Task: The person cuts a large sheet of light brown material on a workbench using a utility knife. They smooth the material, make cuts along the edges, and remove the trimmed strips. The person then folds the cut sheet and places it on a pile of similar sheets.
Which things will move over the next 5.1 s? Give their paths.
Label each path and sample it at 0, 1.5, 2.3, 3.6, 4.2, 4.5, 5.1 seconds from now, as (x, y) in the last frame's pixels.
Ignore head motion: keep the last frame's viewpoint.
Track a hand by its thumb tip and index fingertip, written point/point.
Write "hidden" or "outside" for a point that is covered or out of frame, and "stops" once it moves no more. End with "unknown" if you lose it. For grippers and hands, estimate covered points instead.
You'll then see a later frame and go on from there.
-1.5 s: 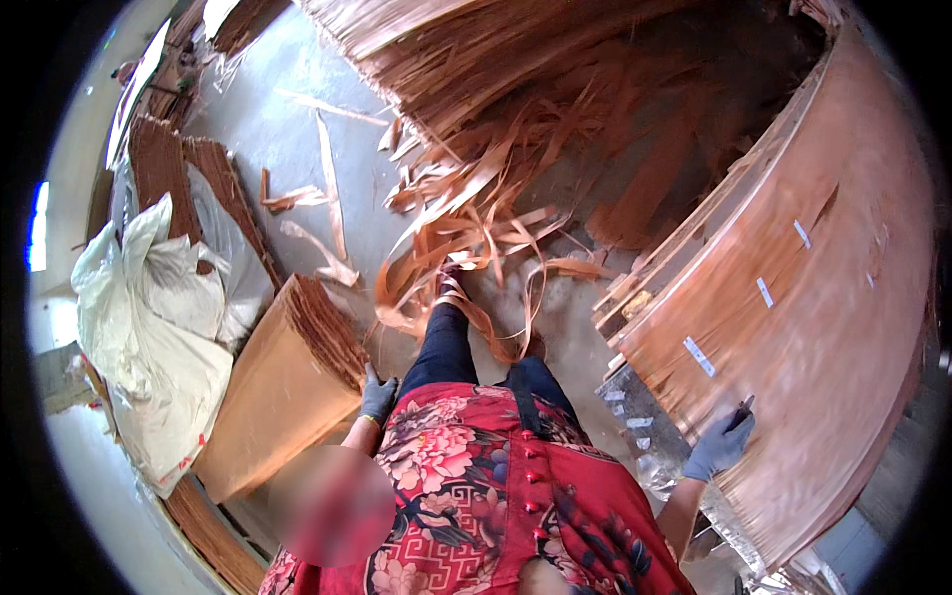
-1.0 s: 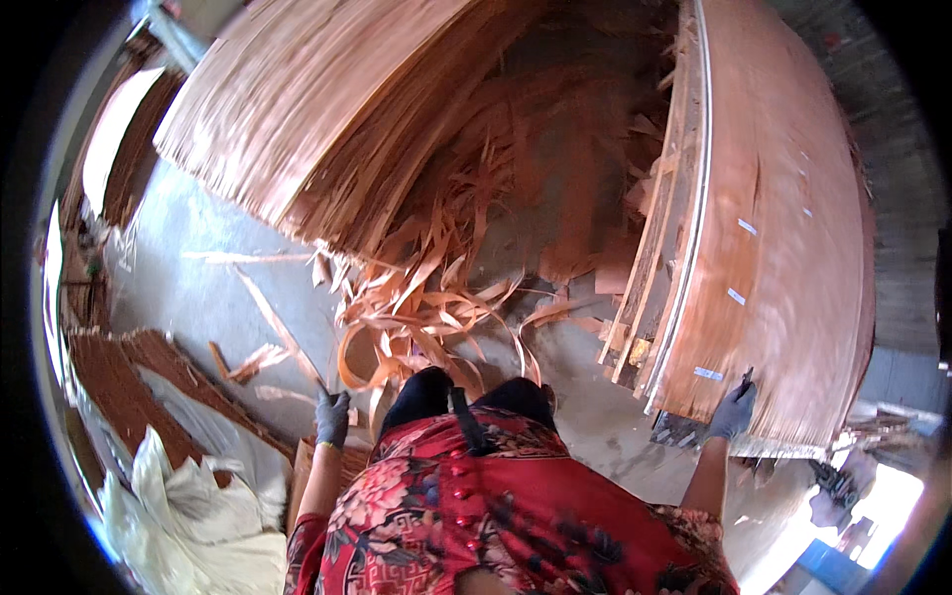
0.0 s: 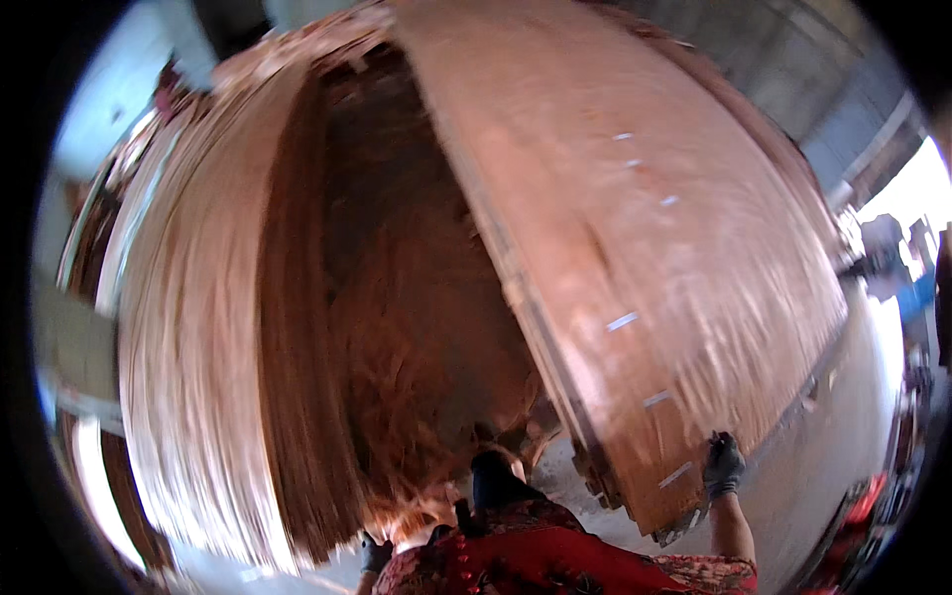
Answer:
black utility knife: (716, 439) (486, 381) (492, 370) hidden (433, 79) (437, 84) (433, 93)
large cracked veneer sheet: (625, 208) (625, 208) (625, 208) (625, 208) (542, 68) stops
long torn veneer strip: hidden (464, 332) (464, 332) (401, 215) (315, 164) (325, 126) (344, 79)
left hand: (395, 538)/(359, 524) (406, 389)/(405, 359) (432, 375)/(429, 373) (349, 129)/(372, 134) (251, 87)/(260, 82) (266, 63)/(275, 61) (308, 18)/(311, 20)
right hand: (718, 442)/(722, 438) (484, 384)/(485, 384) (491, 368)/(496, 370) (346, 137)/(344, 139) (426, 92)/(445, 65) (437, 81)/(451, 79) (435, 93)/(446, 89)

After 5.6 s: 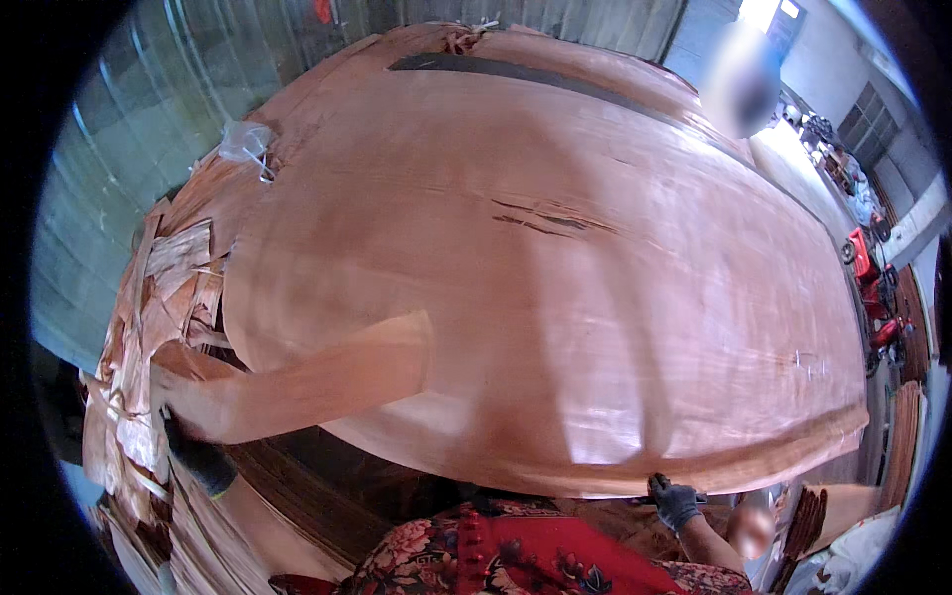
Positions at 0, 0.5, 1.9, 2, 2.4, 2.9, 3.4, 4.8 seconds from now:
black utility knife: (650, 498) (613, 449) (636, 306) (633, 296) (637, 207) (592, 324) (581, 304) (433, 329)
large cracked veneer sheet: (543, 268) (395, 103) stops
long torn veneer strip: (305, 390) (418, 193) (541, 314) (539, 313) (539, 231) (518, 322) (487, 320) (351, 315)
left hand: (169, 421)/(165, 401) (255, 183)/(279, 160) (420, 266)/(426, 249) (417, 264)/(424, 247) (396, 164)/(401, 152) (375, 265)/(388, 255) (360, 299)/(370, 278) (358, 353)/(353, 335)
right hand: (658, 496)/(651, 478) (609, 447)/(615, 429) (630, 306)/(644, 284) (627, 299)/(643, 272) (636, 205)/(639, 198) (588, 326)/(593, 314) (573, 303)/(587, 278) (427, 341)/(431, 345)

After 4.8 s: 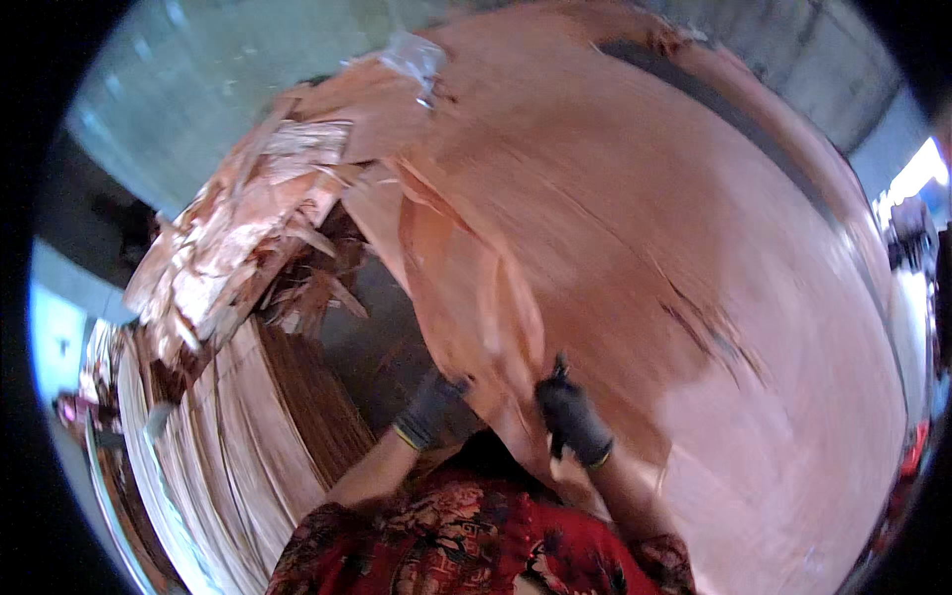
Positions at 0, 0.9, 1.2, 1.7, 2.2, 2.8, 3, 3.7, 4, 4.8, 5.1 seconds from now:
black utility knife: (558, 390) (339, 315) (338, 215) hidden hidden hidden hidden (359, 146) (347, 134) (367, 168) (369, 163)
long torn veneer strip: (476, 312) (406, 288) (331, 352) (291, 362) (417, 244) (463, 186) stops
narrow veneer offcut: (260, 146) (260, 146) (260, 146) (260, 146) (260, 146) (260, 146) (260, 146) (240, 157) (244, 142) stops
knotty pale veneer piece: (308, 146) (308, 146) (308, 146) (308, 146) (308, 146) (308, 146) (308, 146) (247, 183) (250, 156) stops
left hand: (469, 375)/(473, 354) (323, 336)/(330, 338) (256, 385)/(255, 389) (255, 301)/(256, 308) (316, 182)/(318, 184) (275, 191)/(262, 185) (261, 174)/(243, 161) (205, 198)/(200, 203) (274, 171)/(273, 160) (303, 127)/(298, 111) (312, 106)/(305, 90)
right hand: (546, 400)/(548, 405) (337, 290)/(337, 293) (339, 184)/(339, 189) (368, 132)/(376, 136) (338, 149)/(341, 151) (411, 130)/(426, 135) (385, 143)/(400, 147) (351, 150)/(357, 153) (338, 138)/(342, 143) (361, 167)/(363, 173) (354, 154)/(358, 163)

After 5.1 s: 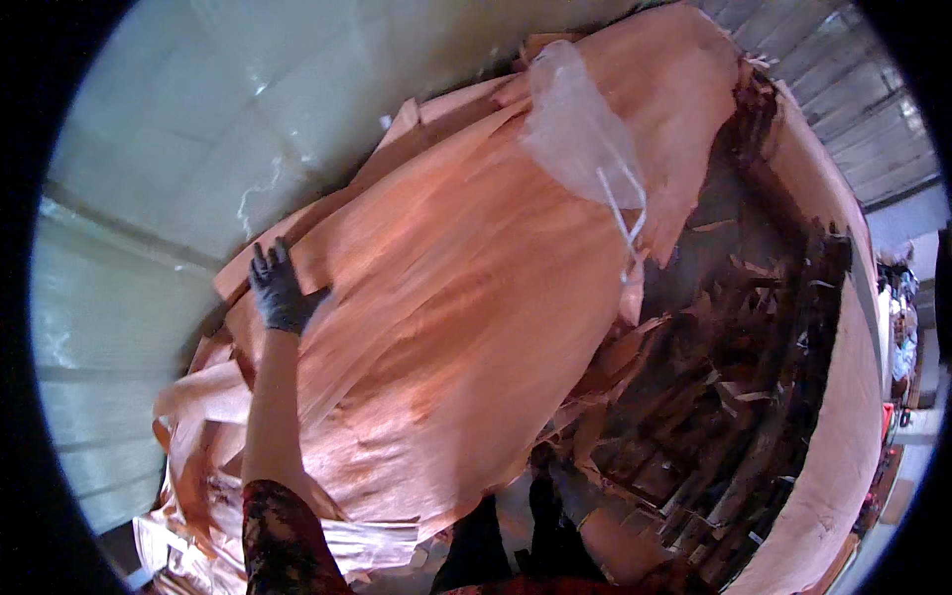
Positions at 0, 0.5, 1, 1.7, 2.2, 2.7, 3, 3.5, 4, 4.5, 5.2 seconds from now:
black utility knife: (563, 442) (573, 436) (583, 428) (570, 254) (617, 298) (595, 314) (584, 294) (573, 289) (559, 289) (566, 296) (625, 322)
broad reddish veneer sheet: (446, 305) (432, 302) (334, 280) (337, 269) stops
rectangular veneer piece with taped end: hidden hidden (492, 409) (492, 409) (492, 409) (492, 409) (492, 409) (492, 401) (483, 411) (489, 413) (499, 434)
left hand: (322, 287)/(279, 241) (238, 324)/(226, 324) (286, 404)/(250, 364) (406, 437)/(375, 398) (556, 274)/(580, 237) (535, 291)/(557, 272) (521, 304)/(543, 275) (543, 275)/(563, 232) (543, 278)/(548, 231) (555, 262)/(553, 227) (522, 304)/(501, 247)
right hand: (554, 456)/(551, 456) (549, 465)/(544, 465) (571, 428)/(565, 424) (556, 264)/(557, 264) (604, 280)/(587, 276) (589, 314)/(580, 311) (577, 294)/(574, 286) (563, 296)/(559, 303) (560, 290)/(563, 297) (563, 293)/(566, 296) (617, 322)/(614, 324)

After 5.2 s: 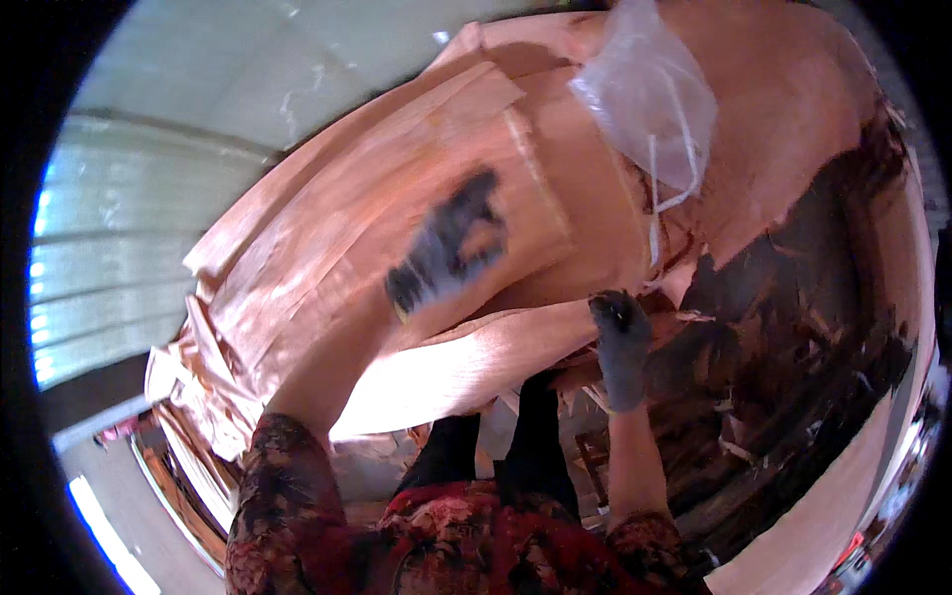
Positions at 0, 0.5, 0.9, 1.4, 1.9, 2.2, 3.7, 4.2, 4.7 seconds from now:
black utility knife: (610, 308) (612, 366) (718, 220) hidden hidden hidden (527, 283) outside outside
rectangular veneer piece with taped end: (469, 364) (450, 400) (422, 372) (479, 280) (257, 390) (330, 397) (379, 287) (539, 427) (582, 593)
left hand: (495, 249)/(486, 187) (349, 416)/(348, 393) (318, 412)/(310, 408) (283, 423)/(279, 394) (329, 367)/(302, 308) (265, 389)/(270, 380) (366, 500)/(323, 474) (381, 414)/(408, 422) (424, 490)/(448, 495)
right hand: (600, 305)/(599, 305) (596, 358)/(601, 342) (693, 249)/(698, 209) unknown

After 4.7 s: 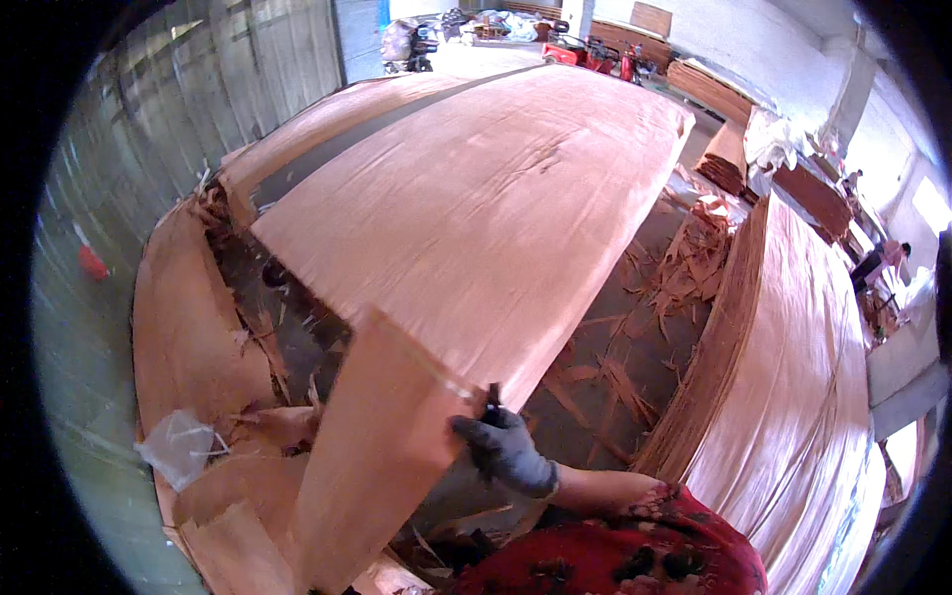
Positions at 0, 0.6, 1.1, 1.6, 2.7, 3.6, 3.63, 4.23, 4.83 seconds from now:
black utility knife: (492, 405) (687, 284) (706, 216) (655, 147) (604, 147) (474, 207) (473, 208) (528, 193) (571, 162)
rectangular veneer piece with taped end: (379, 446) (524, 310) (606, 203) (580, 160) (525, 179) (502, 187) (503, 187) (522, 182) (522, 200)
left hand: (321, 588)/(310, 571) (363, 379)/(351, 362) (494, 208)/(493, 207) (485, 192)/(476, 194) (508, 211)/(516, 221) (480, 219)/(457, 213) (481, 219)/(458, 213) (491, 205)/(468, 202) (484, 230)/(462, 220)
right hand: (458, 421)/(463, 428) (673, 276)/(672, 277) (696, 211)/(697, 215) (646, 148)/(648, 150) (594, 140)/(590, 145) (479, 205)/(478, 207) (479, 205)/(477, 208) (541, 190)/(529, 195) (571, 167)/(567, 171)

